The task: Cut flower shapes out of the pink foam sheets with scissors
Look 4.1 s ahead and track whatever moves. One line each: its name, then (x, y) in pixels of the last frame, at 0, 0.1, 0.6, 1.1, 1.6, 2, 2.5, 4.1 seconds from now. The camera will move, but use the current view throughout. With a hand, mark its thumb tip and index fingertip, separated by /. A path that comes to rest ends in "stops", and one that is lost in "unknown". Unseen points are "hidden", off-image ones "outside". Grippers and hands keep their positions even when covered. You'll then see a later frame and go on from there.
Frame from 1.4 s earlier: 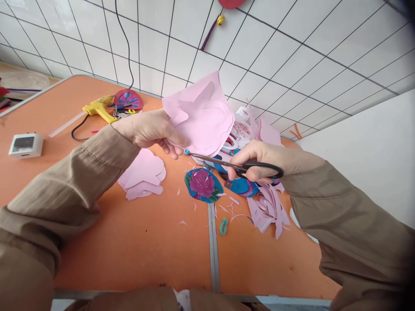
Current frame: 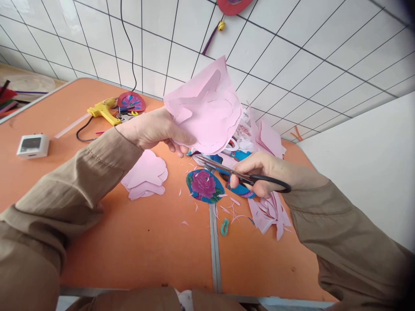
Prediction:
pink foam sheet with flower cutout: (205, 111) (205, 109) (206, 103) (206, 98) (216, 114) (219, 129) (221, 131) (226, 140)
black-handled scissors: (240, 175) (236, 178) (224, 186) (185, 200) (180, 205) (179, 210) (174, 213) (171, 224)
left hand: (195, 144)/(190, 142) (195, 143)/(190, 140) (198, 139)/(191, 138) (199, 138)/(194, 133) (206, 152)/(202, 146) (212, 162)/(207, 155) (214, 166)/(206, 160) (215, 173)/(205, 171)
right hand: (246, 196)/(234, 188) (240, 204)/(230, 191) (211, 213)/(210, 186) (194, 210)/(193, 201) (190, 210)/(189, 202) (186, 219)/(191, 209) (187, 223)/(190, 213) unknown

